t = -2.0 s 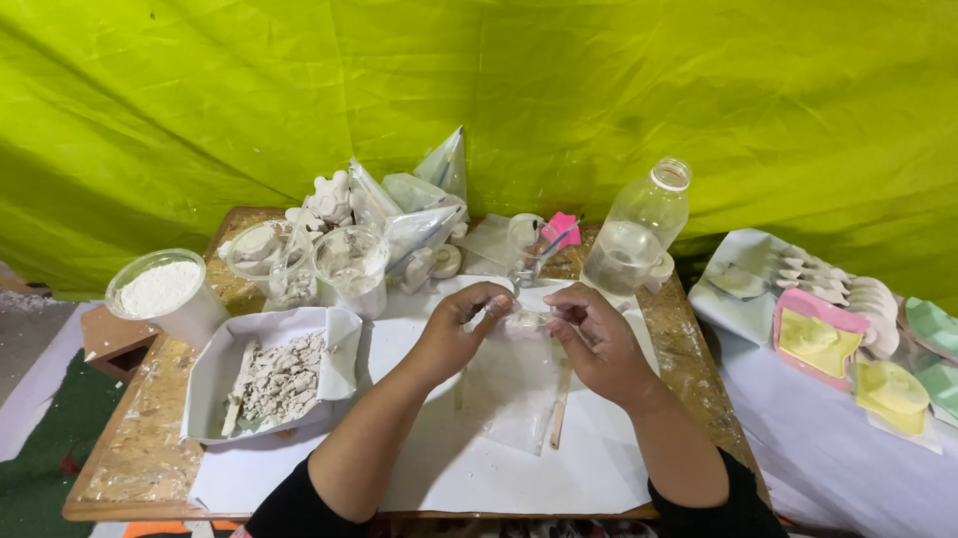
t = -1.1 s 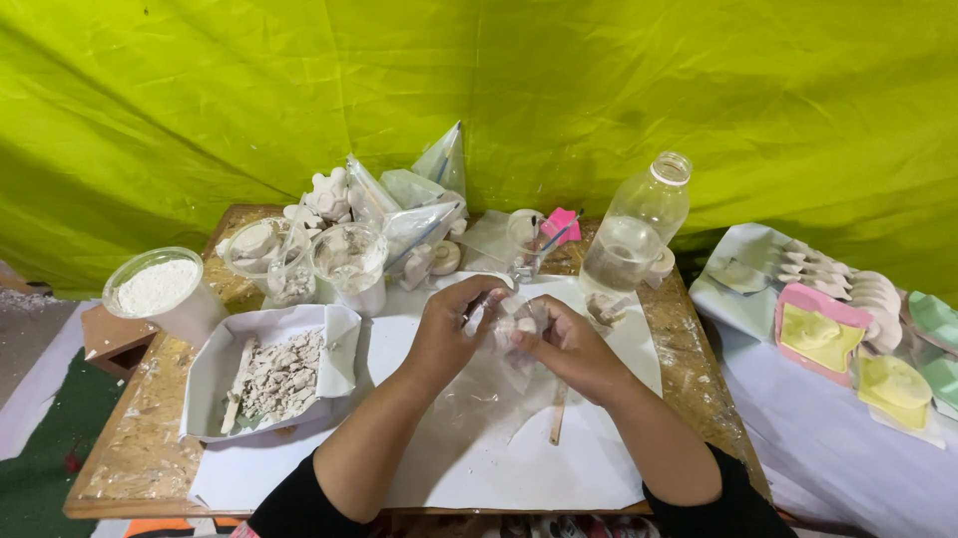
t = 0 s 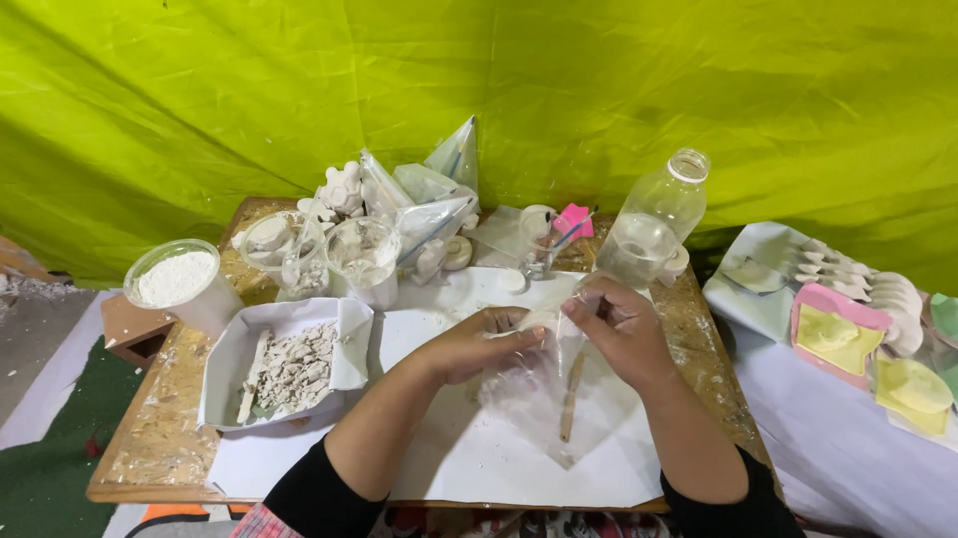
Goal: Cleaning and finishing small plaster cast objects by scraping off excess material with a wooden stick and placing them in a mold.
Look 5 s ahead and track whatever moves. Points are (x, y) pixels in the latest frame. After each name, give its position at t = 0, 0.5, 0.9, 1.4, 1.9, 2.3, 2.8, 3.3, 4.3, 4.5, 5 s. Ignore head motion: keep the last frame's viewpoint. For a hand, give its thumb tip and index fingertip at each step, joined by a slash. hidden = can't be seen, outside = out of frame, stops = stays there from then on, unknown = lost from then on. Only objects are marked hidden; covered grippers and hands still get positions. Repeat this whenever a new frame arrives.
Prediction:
clear plastic bag: (551, 381) (537, 359) (533, 371) (551, 356) (546, 303) (535, 304) (526, 305) (527, 303) (533, 306) (529, 308) (518, 306)
small white plaster cast: (536, 324) (542, 317) (547, 338) (547, 371) (526, 349) (522, 334) hidden hidden hidden hidden hidden
red paintbrush: hidden hidden hidden hidden hidden hidden hidden hidden (634, 265) (569, 277) (511, 298)
left hand: (539, 328)/(544, 336) (532, 315)/(538, 314) (537, 313)/(541, 321) (545, 338)/(544, 345) (520, 293)/(523, 302) (516, 289)/(524, 293) (495, 271)/(501, 268) (496, 273)/(516, 273) (505, 285)/(519, 271) (499, 277)/(520, 268) (492, 275)/(513, 269)
right hand: (565, 305)/(577, 317) (601, 288)/(576, 319) (571, 324)/(560, 318) (600, 299)/(596, 302) (569, 310)/(603, 237) (542, 336)/(543, 335) (570, 291)/(560, 268) (543, 265)/(579, 204) (695, 256)/(745, 232) (613, 265)/(631, 245) (522, 289)/(530, 288)

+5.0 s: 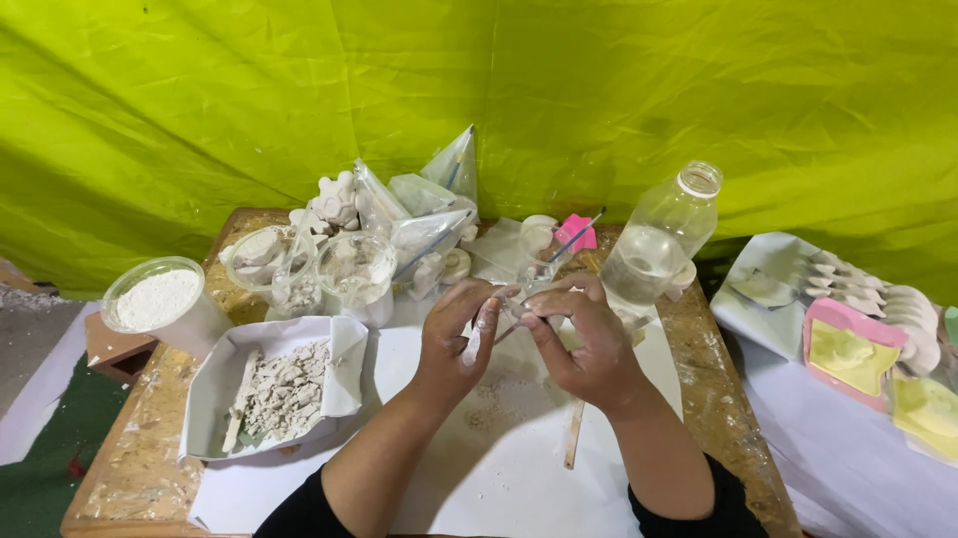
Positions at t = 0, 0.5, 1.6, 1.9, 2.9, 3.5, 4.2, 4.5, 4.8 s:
clear plastic bag: (521, 332) (521, 322) (488, 294) (480, 292) (481, 298) (483, 303) (495, 308) (489, 310) (485, 316)
red paintbrush: (513, 323) (514, 336) (491, 303) (483, 300) (480, 303) (484, 300) (496, 303) (489, 310) (485, 316)
small strip of colored paint pots: hidden hidden hidden hidden hidden hidden (521, 245) (498, 278) (485, 287)
left hand: (493, 298)/(516, 292) (500, 305)/(519, 297) (450, 281)/(474, 288) (449, 279)/(473, 286) (450, 280)/(473, 291) (454, 280)/(477, 287) (487, 297)/(479, 289) (482, 294)/(474, 285) (471, 288)/(464, 282)
right hand: (526, 314)/(534, 312) (525, 322)/(563, 310) (537, 251)/(522, 249) (499, 250)/(527, 250) (523, 265)/(531, 254) (541, 251)/(540, 244) (558, 244)/(529, 240) (524, 270)/(514, 264) (504, 282)/(495, 286)

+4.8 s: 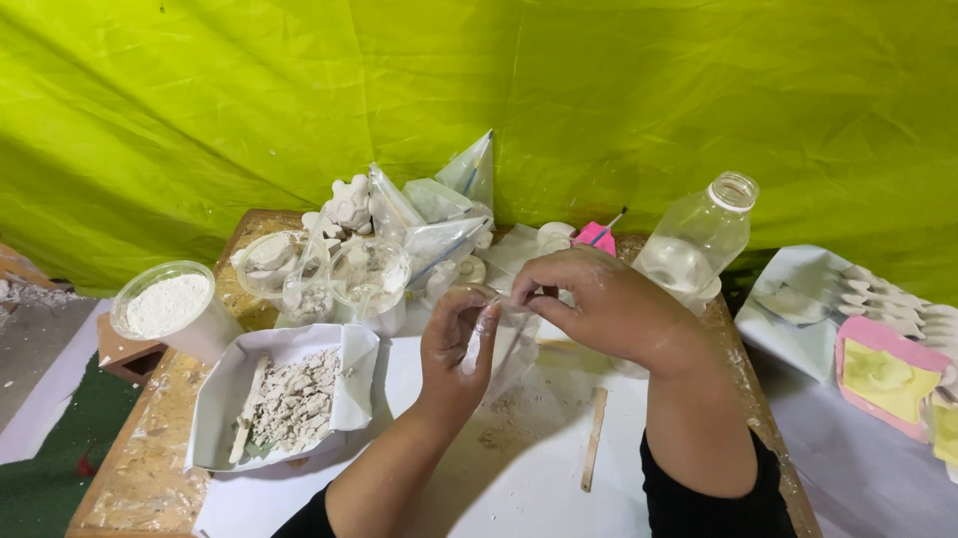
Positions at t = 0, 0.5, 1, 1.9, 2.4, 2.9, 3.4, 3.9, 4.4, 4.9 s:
clear plastic bag: (512, 341) (504, 338) (499, 337) (521, 363) (506, 358) (516, 353) (529, 346) stops
red paintbrush: (512, 341) (506, 338) (497, 349) (518, 354) (501, 360) (518, 354) (525, 355) (522, 357) (528, 353) (529, 352)
small strip of colored paint pots: (513, 309) hidden hidden (510, 397) (497, 399) (506, 378) (512, 378) stops
left hand: (498, 310)/(491, 304) (456, 292)/(458, 296) (458, 294)/(459, 294) (511, 321)/(504, 314) (498, 310)/(492, 307) (480, 300)/(482, 300) (499, 310)/(484, 277) (481, 313)/(505, 286) (508, 313)/(501, 315) (504, 312)/(501, 304)
right hand: (534, 306)/(524, 309) (544, 331)/(553, 294) (518, 359)/(531, 299) (546, 333)/(557, 331) (513, 342)/(526, 310) (560, 329)/(567, 305) (579, 310)/(603, 288) (562, 327)/(560, 303) (563, 322)/(567, 315) (571, 320)/(565, 315)

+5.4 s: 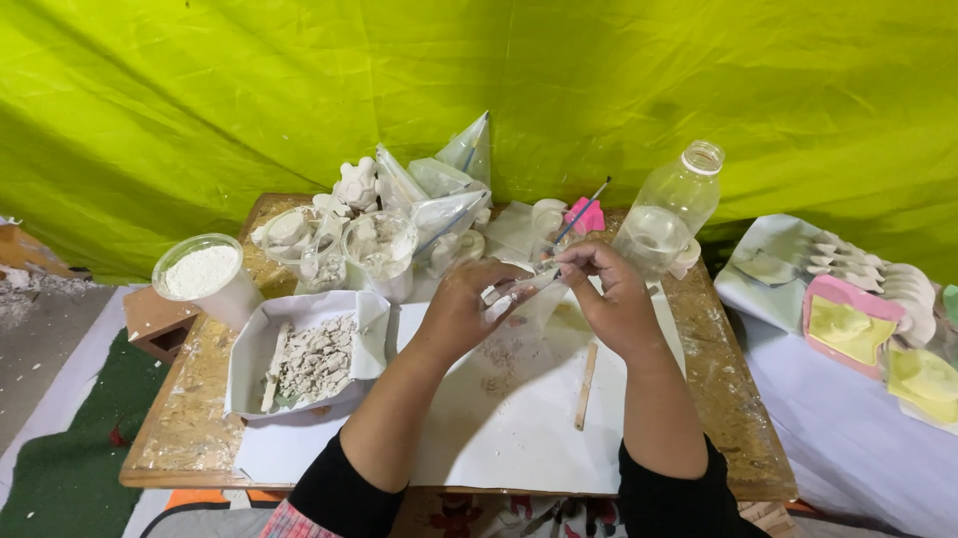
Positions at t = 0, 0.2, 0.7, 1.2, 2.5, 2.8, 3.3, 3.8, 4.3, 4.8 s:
clear plastic bag: (530, 299) (528, 295) (525, 297) (528, 299) (510, 246) (522, 190) (500, 165) (490, 169) (486, 168) (495, 174)
red paintbrush: (522, 297) (523, 299) (520, 307) hidden (497, 238) (505, 179) hidden hidden hidden hidden
small strip of colored paint pots: hidden hidden hidden hidden (500, 253) (506, 194) hidden hidden hidden hidden
left hand: (526, 293)/(527, 275) (521, 278)/(525, 272) (520, 270)/(514, 260) (525, 318)/(534, 295) (426, 240)/(440, 227) (443, 244)/(454, 230) (440, 238)/(451, 227) (442, 231)/(446, 226) (445, 230)/(444, 224) (446, 238)/(463, 241)
right hand: (563, 267)/(557, 259) (548, 273)/(546, 259) (539, 297)/(552, 299) (536, 293)/(558, 295) (533, 229)/(531, 236) (530, 162)/(530, 171) (501, 140)/(507, 146) (485, 159)/(491, 160) (470, 153)/(497, 149) (516, 108)/(559, 42)

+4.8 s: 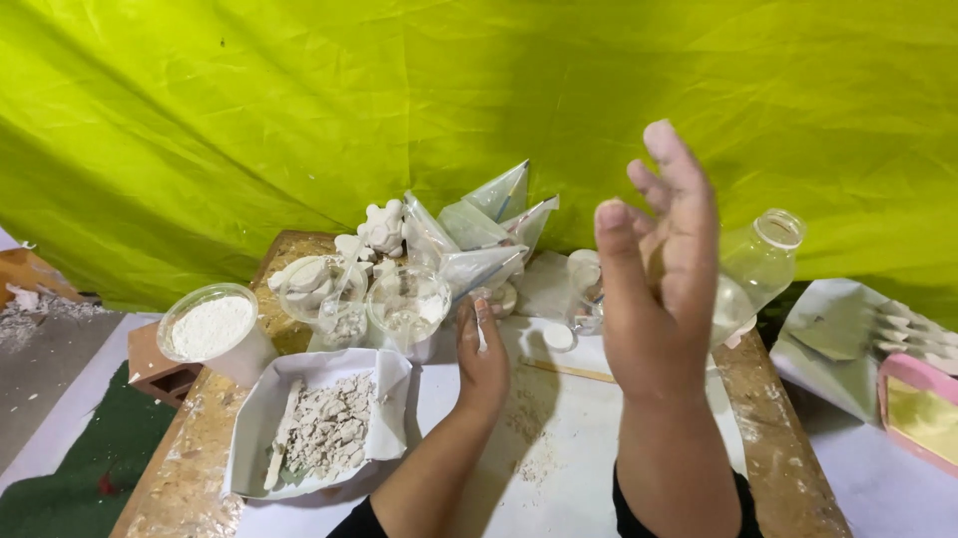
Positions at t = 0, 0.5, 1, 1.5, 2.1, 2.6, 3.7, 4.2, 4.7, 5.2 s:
small plaster-coated cup: (678, 378) (678, 378) (678, 378) (678, 378) (678, 378) (678, 378) (678, 378) (678, 378) (681, 378) (642, 408)
plaster-coated wooden stick: (698, 373) (698, 373) (698, 373) (698, 373) (698, 373) (698, 373) (698, 373) (698, 373) (701, 392) (661, 407)
left hand: (483, 308)/(498, 307) (504, 314)/(508, 313) (554, 369)/(562, 355) (522, 477)/(515, 427) (566, 499)/(543, 448) (585, 490)/(541, 433) (574, 511)/(559, 461) (556, 518)/(566, 505) (573, 520)/(582, 483) (443, 469)/(379, 439)
right hand: (607, 217)/(655, 141) (713, 388)/(747, 315) (662, 523)/(656, 488) (670, 524)/(660, 494) (673, 530)/(664, 499) (663, 533)/(660, 504) outside/(638, 520) (733, 474)/(759, 444) (681, 415)/(710, 386) (651, 468)/(666, 400)

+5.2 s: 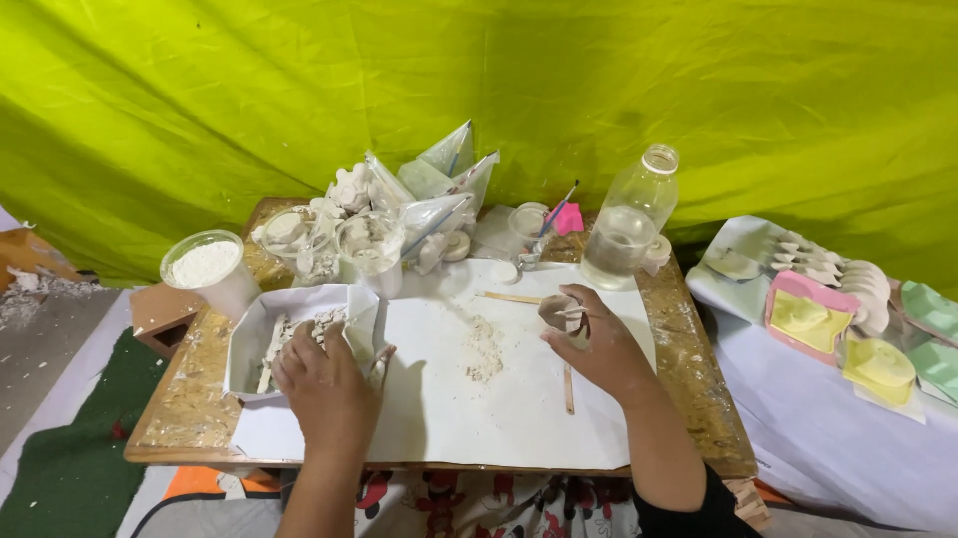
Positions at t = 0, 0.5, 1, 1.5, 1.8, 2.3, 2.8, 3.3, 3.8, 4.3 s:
paper tray of plaster crumbs: (302, 338) (342, 346) (492, 342) (483, 351) stops
small plaster-coated cup: (563, 317) (563, 313) (580, 301) (523, 312) (504, 314) (493, 308) (493, 311) (501, 321) (500, 320) (491, 315)
plaster-coated wooden stick: (573, 311) (576, 308) (597, 294) (542, 315) (524, 324) (510, 326) (515, 326) (528, 324) (529, 324) (541, 315)
left hand: (388, 350)/(335, 327) (397, 362)/(403, 328) (540, 390)/(548, 342) (497, 345)/(520, 269) (503, 344)/(526, 280) (501, 326)/(502, 301) (501, 324)/(503, 304) (507, 349)/(518, 299) (482, 335)/(504, 303) (493, 280)/(498, 297)
right hand: (549, 341)/(563, 291) (547, 339)/(564, 285) (561, 324)/(594, 273) (508, 340)/(538, 286) (504, 342)/(525, 291) (508, 331)/(507, 326) (514, 327)/(512, 324) (546, 327)/(533, 324) (548, 327)/(534, 324) (565, 320)/(550, 316)

